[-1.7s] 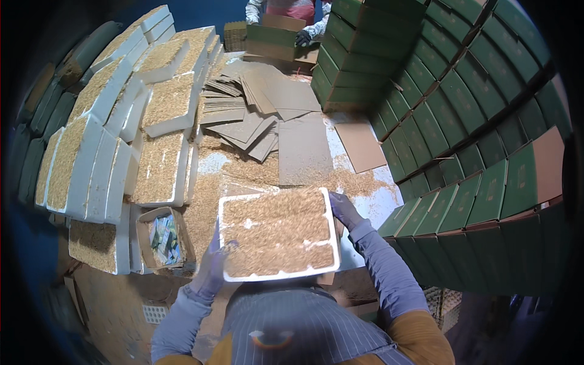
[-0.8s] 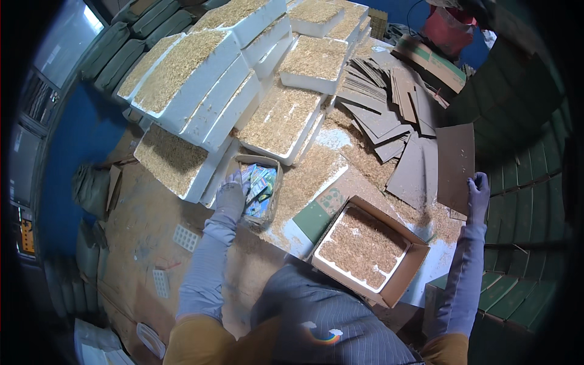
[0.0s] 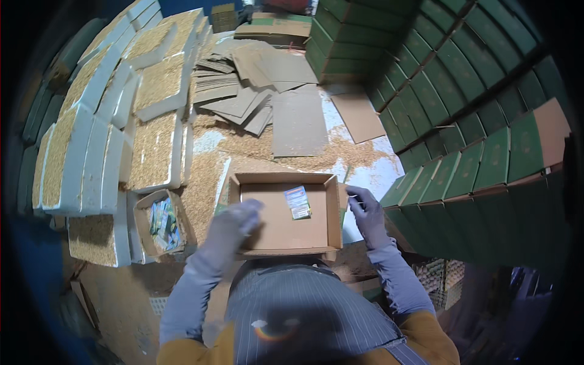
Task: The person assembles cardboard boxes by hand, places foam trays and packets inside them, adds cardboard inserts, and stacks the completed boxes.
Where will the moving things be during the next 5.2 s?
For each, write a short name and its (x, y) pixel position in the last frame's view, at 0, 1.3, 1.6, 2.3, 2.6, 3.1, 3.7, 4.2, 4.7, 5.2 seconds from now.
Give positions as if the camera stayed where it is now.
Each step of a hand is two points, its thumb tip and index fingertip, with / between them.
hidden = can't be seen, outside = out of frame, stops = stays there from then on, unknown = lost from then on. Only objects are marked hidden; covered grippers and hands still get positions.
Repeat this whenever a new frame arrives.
tall stack of green boxes: (479, 199) (479, 199) (479, 199) (479, 199) (479, 199) (487, 207) (558, 162) (566, 176) (481, 226) (480, 228)
left hand: (249, 218)/(246, 201) (519, 118)/(516, 125) (496, 76)/(494, 80) (520, 53)/(517, 44) unknown

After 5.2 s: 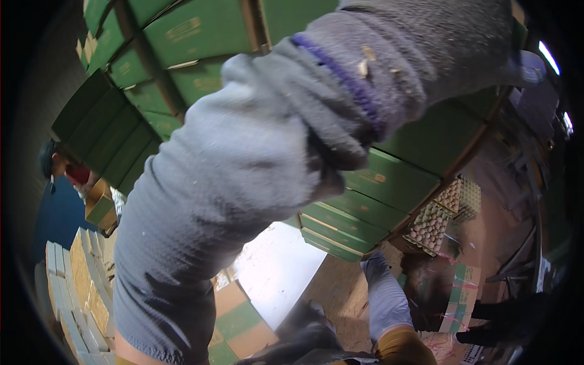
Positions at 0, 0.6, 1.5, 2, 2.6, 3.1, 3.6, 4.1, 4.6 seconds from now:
green and brown cardboard box: hidden hidden hidden hidden hidden (24, 207) (35, 178) (68, 123) (86, 109)
tall stack of green boxes: (392, 178) (289, 288) (63, 295) hidden hidden (240, 260) (219, 240) (149, 166) (136, 167)
tan cardboard sheet: (208, 217) (208, 217) (208, 217) (215, 212) hidden hidden hidden (177, 276) (177, 276)
right hand: (366, 218)/(363, 216) (315, 266)/(317, 259) unknown

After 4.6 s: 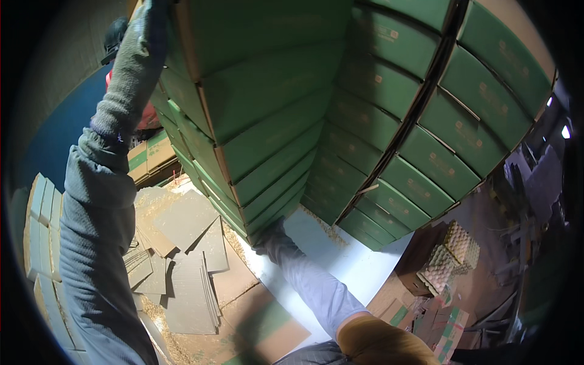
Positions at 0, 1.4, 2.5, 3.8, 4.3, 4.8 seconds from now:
green and brown cardboard box: (246, 18) hidden hidden (94, 36) stops
tall stack of green boxes: (246, 132) (242, 147) stops
green and brown cardboard box: (242, 333) (261, 338) (242, 355) (242, 357) (266, 352) (264, 351)
left hand: (154, 6)/outside (215, 357)/(189, 346) outside/(202, 364) outside/(238, 362) unknown
right hand: (280, 206)/(259, 205) (310, 307)/(307, 296) (279, 350)/(266, 348) (272, 309)/(261, 288) (270, 296)/(267, 295) (274, 292)/(272, 292)

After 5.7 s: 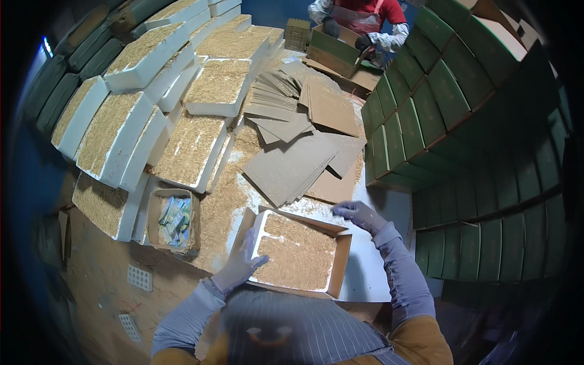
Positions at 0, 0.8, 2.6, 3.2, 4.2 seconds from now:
brown cardboard insert sheet: (289, 168) (306, 142) (396, 228) stops
small printed packet: hidden (157, 228) (386, 216) stops
left hand: (265, 257)/(248, 228) (178, 231)/(171, 224) (338, 252)/(336, 251) (294, 316)/(300, 313) (315, 328)/(308, 320)
right hand: (333, 205)/(330, 202) (351, 159)/(350, 147) (293, 354)/(293, 352) (295, 347)/(297, 348) (305, 352)/(305, 349)

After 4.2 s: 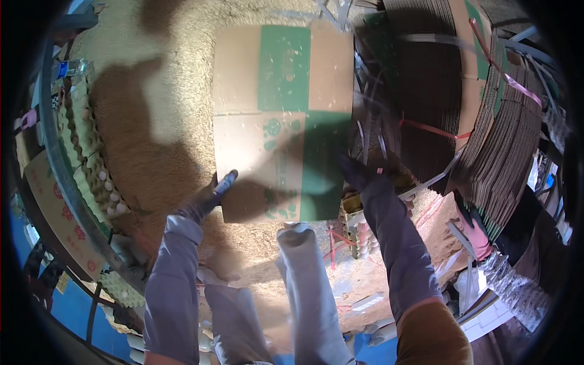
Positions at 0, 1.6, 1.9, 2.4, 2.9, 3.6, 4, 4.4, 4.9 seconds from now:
bundle of flat green and brown boxes: (283, 120) outside hidden hidden hidden hidden hidden outside outside
left hand: (243, 172)/(241, 171) outside outside outside outside outside outside outside outside
right hand: (337, 158)/(333, 145) outside outside unknown

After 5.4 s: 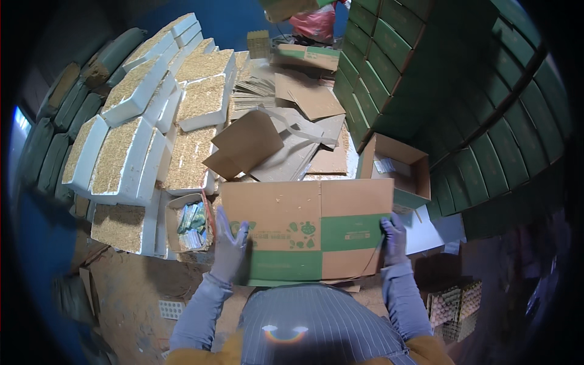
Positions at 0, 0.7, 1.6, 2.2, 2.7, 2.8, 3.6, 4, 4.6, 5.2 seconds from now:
green and brown cardboard box: (307, 230) (305, 237) (319, 237) (323, 237) (320, 240) (322, 238) (312, 200) (316, 244) stops
white foam tray filled with husks: (119, 157) (119, 157) (119, 157) (119, 157) (122, 157) (149, 155) (311, 249) (311, 246) stops
brown cardboard insert sheet: hidden hidden hidden (257, 174) (257, 174) (257, 174) (257, 174) (257, 174) (256, 176) (323, 180)
left hand: (248, 224)/(225, 201) (258, 197)/(259, 174) (289, 275)/(301, 247) (123, 194)/(113, 205) (106, 178)/(112, 175) (119, 185)/(129, 178) (274, 275)/(243, 233) (283, 268)/(256, 250) (190, 230)/(179, 218) (178, 225)/(168, 222)
right hand: (383, 217)/(382, 207) (368, 247)/(373, 245) (367, 223)/(369, 197) (372, 196)/(365, 195) (373, 199)/(366, 197) (373, 195)/(366, 195) (357, 187)/(350, 192) (381, 203)/(381, 210) (249, 197)/(241, 178) (323, 215)/(308, 198)

